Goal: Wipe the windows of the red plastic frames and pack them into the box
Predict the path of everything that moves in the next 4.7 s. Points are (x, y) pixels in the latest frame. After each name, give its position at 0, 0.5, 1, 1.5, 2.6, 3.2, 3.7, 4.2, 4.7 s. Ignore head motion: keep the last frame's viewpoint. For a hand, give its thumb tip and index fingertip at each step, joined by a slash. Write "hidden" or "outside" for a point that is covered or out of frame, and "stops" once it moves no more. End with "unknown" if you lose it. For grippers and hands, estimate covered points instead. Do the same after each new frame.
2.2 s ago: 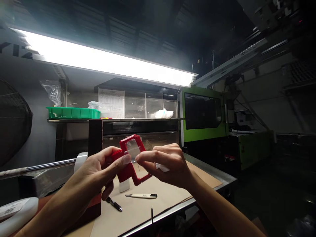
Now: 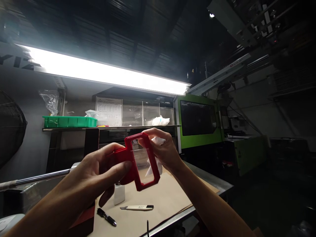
red plastic window frame: (140, 162) (137, 136) (140, 125) (141, 126) (135, 226) (129, 235) outside outside outside
white wiping cloth: (155, 157) (157, 147) (158, 142) (158, 141) outside outside outside outside outside
left hand: (132, 169)/(135, 152) (129, 142)/(128, 134) (129, 131)/(131, 123) (131, 131)/(136, 120) (138, 231)/(138, 236) (130, 234)/(126, 230) outside/(120, 231) outside/(114, 236) outside/(114, 235)
right hand: (138, 143)/(139, 139) (139, 131)/(140, 127) (139, 119)/(142, 115) (140, 114)/(141, 112) outside outside outside outside outside

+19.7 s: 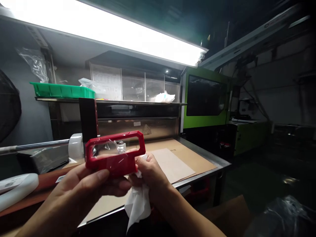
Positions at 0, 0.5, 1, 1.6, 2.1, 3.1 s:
red plastic window frame: (115, 154) (122, 91) outside outside (107, 72) (110, 127)
white wiping cloth: (138, 197) (145, 146) (156, 99) (153, 101) (146, 130) (145, 158)
left hand: (115, 168)/(118, 163) (119, 108)/(128, 104) unknown
right hand: (127, 159)/(131, 164) (136, 101)/(142, 111) (143, 36)/(152, 48) (140, 36)/(138, 37) (130, 118)/(123, 110) (136, 123)/(128, 128)

